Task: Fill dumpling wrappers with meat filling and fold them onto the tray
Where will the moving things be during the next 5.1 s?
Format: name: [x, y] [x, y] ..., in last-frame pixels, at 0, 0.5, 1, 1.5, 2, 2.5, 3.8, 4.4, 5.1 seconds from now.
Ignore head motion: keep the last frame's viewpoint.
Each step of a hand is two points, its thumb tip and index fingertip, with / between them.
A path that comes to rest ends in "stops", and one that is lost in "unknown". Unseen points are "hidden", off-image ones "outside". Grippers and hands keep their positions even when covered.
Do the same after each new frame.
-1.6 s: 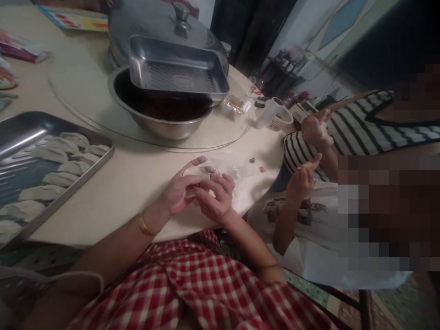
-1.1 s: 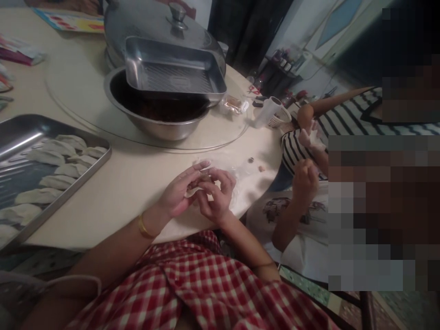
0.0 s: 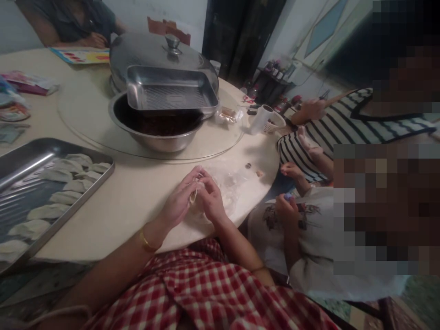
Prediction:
folded dumpling: [195, 192] [193, 190] [193, 194] [196, 193] [192, 194] [187, 199] [184, 205] [185, 208] [183, 211]
left hand: [198, 180]/[200, 167] [190, 183]/[192, 180] [196, 189]/[194, 190] [197, 187]/[196, 188] [187, 194]/[187, 192] [182, 199]/[180, 203] [181, 200]/[184, 199] [182, 209]/[184, 211] [181, 208]/[180, 209]
right hand: [195, 187]/[196, 186] [200, 185]/[203, 186] [198, 197]/[200, 195] [199, 188]/[201, 181] [201, 187]/[197, 191] [200, 193]/[198, 192] [192, 205]/[194, 204] [190, 204]/[189, 205] [182, 214]/[184, 210]

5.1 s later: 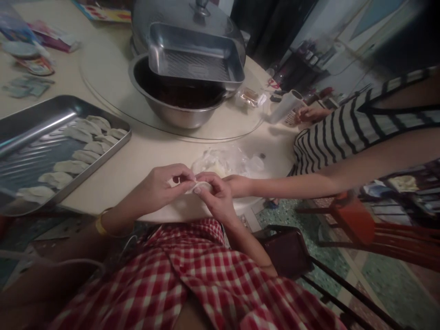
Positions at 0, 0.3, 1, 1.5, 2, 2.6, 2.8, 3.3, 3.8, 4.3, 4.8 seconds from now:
folded dumpling: [195, 186] [194, 185] [190, 186] [188, 185] [187, 185] [183, 185] [181, 184] [181, 181] [192, 175] [199, 177] [199, 180]
left hand: [194, 183]/[192, 184] [192, 185]/[194, 185] [187, 186]/[187, 188] [187, 184]/[186, 188] [185, 182]/[185, 186] [181, 185]/[180, 188] [184, 187]/[182, 182] [184, 184]/[187, 174] [191, 177]/[191, 174] [195, 171]/[193, 171] [204, 183]/[201, 182]
right hand: [195, 189]/[196, 185] [198, 183]/[199, 183] [202, 186]/[196, 182] [193, 187]/[187, 182] [189, 189]/[187, 185] [191, 184]/[188, 183] [191, 185]/[187, 183] [189, 185]/[186, 168] [194, 185]/[194, 160] [208, 176]/[206, 172] [211, 178]/[208, 180]

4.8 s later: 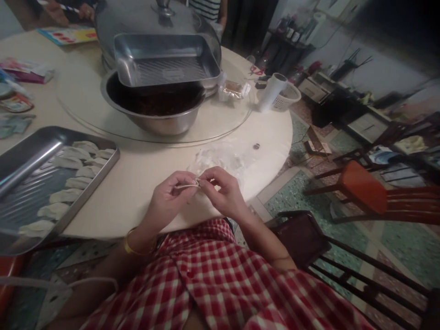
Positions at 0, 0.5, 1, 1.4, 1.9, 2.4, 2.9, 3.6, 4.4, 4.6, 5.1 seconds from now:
folded dumpling: [190, 186] [192, 187] [192, 187] [193, 189] [193, 189] [197, 190] [201, 199] [197, 191] [187, 186] [189, 185] [184, 186]
left hand: [196, 188]/[193, 187] [194, 185]/[197, 183] [194, 187]/[195, 182] [197, 192]/[198, 188] [199, 189]/[198, 182] [201, 189]/[201, 188] [196, 186]/[206, 169] [194, 195]/[197, 192] [183, 191]/[184, 176] [182, 188]/[185, 179] [174, 193]/[171, 177]
right hand: [202, 182]/[199, 184] [206, 186]/[201, 186] [205, 185]/[203, 188] [205, 183]/[201, 186] [204, 196]/[195, 187] [207, 193]/[202, 192] [195, 204]/[195, 184] [203, 200]/[197, 185] [195, 187]/[191, 178] [193, 188]/[189, 179] [192, 184]/[188, 175]

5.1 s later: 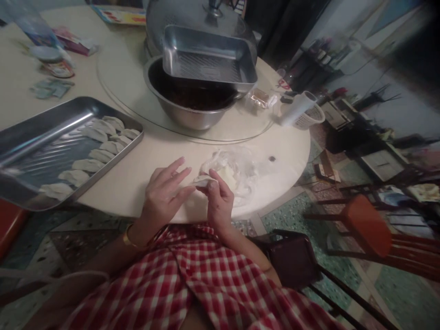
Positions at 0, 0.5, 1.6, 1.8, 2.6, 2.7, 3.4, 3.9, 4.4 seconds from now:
folded dumpling: [202, 182] [200, 182] [147, 176] [134, 173] [122, 161] [123, 160] [125, 161] hidden hidden
metal tray of dumplings: [66, 149] [54, 150] [112, 168] stops
left hand: [192, 186]/[194, 169] [101, 193]/[90, 179] [138, 184]/[141, 175] [122, 176]/[128, 178] [114, 158]/[115, 160] [116, 159]/[118, 155] [124, 157]/[124, 155] unknown
right hand: [212, 181]/[208, 171] [204, 181]/[201, 172] [148, 178]/[144, 167] [131, 184]/[127, 162] [187, 178]/[187, 159] [191, 178]/[191, 160] [211, 180]/[211, 163] [254, 175]/[251, 175] [224, 169]/[223, 166]

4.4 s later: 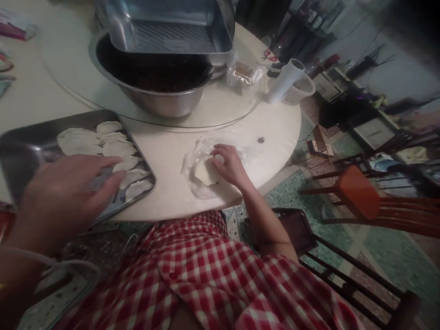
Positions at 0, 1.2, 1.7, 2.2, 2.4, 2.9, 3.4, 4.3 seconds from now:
round dumpling wrapper: [206, 171] [192, 178] [202, 185] [200, 172] [198, 165] [194, 161] [195, 163] [168, 148]
left hand: [119, 175]/[119, 162] [173, 156]/[206, 156] [191, 163]/[217, 165] [178, 147]/[210, 150] [173, 142]/[202, 141] [175, 149]/[207, 143] [175, 148]/[205, 144] [145, 137]/[172, 128]
right hand: [210, 159]/[208, 156] [209, 196]/[201, 197] [211, 172]/[206, 176] [219, 150]/[215, 155] [221, 153]/[217, 152] [198, 181]/[184, 174] [201, 181]/[188, 173] [209, 71]/[208, 76]

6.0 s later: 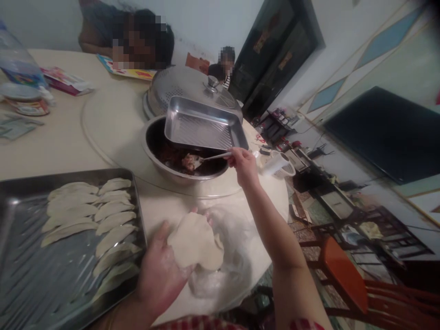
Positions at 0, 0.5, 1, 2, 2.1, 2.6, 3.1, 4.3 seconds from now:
round dumpling wrapper: [193, 241] [190, 233] [189, 234] [191, 235] [191, 234] [193, 238] [194, 240] [215, 254]
metal spoon: [212, 158] [230, 207] [197, 263] [233, 245] [237, 249] [236, 252] hidden hidden
portion of meat filling: [190, 162] [195, 222] [189, 232] [192, 235] [193, 237] [194, 242] [192, 235] [215, 252]
left hand: [173, 220]/[196, 210] [168, 218]/[192, 208] [171, 215]/[196, 207] [171, 215]/[201, 210] [174, 215]/[202, 211] [178, 216]/[204, 210] [180, 219]/[202, 213] [201, 228]/[219, 226]
right hand: [230, 147]/[227, 151] [259, 195]/[253, 198] [200, 318]/[195, 304] [280, 267]/[270, 263] [286, 281]/[274, 275] [279, 275]/[270, 270] [236, 156]/[231, 159] [259, 224]/[255, 224]

